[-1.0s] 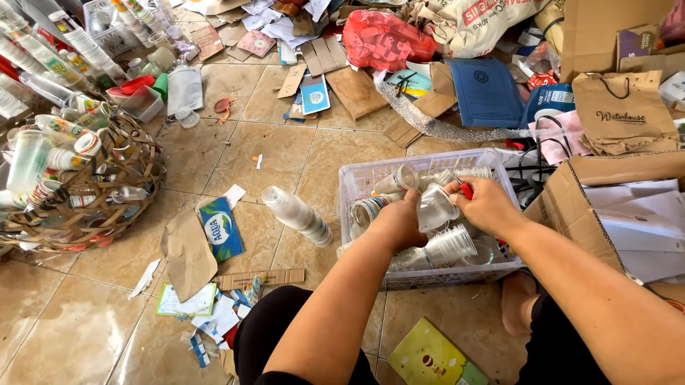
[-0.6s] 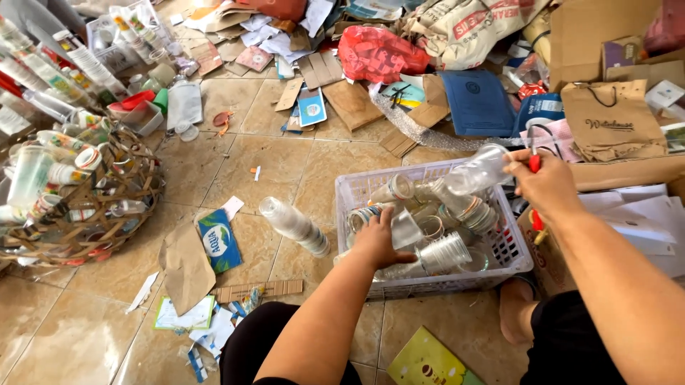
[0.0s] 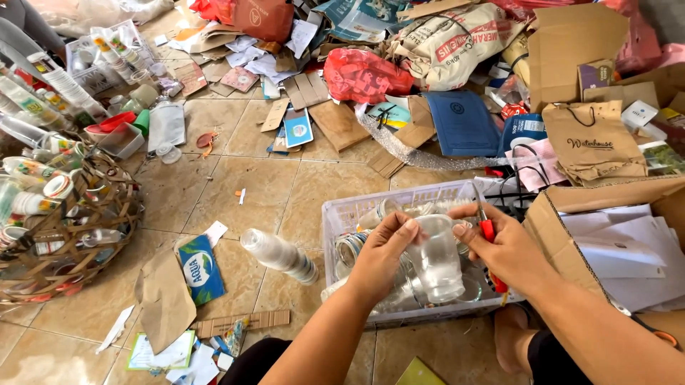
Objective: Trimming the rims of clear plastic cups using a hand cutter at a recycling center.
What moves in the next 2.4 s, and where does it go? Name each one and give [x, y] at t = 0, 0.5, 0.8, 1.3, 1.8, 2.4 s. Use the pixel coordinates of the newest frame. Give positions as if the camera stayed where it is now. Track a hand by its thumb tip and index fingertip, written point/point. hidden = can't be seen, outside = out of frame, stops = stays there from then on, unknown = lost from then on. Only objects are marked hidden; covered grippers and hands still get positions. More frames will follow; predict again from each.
clear plastic cup: [437, 258] [421, 271] [418, 271] [421, 259] [406, 274] [402, 271]
red-handled cutter: [488, 232] [458, 250] [457, 250] [455, 251] [454, 257] [448, 252]
left hand: [409, 225]/[414, 231] [409, 231]/[414, 235] [409, 233]/[410, 236] [414, 238]/[410, 236] [407, 244]/[404, 241] [405, 239]/[400, 237]
right hand: [462, 231]/[454, 220] [446, 261]/[426, 226] [446, 261]/[425, 230] [440, 259]/[423, 222] [443, 269]/[421, 240] [434, 261]/[415, 238]

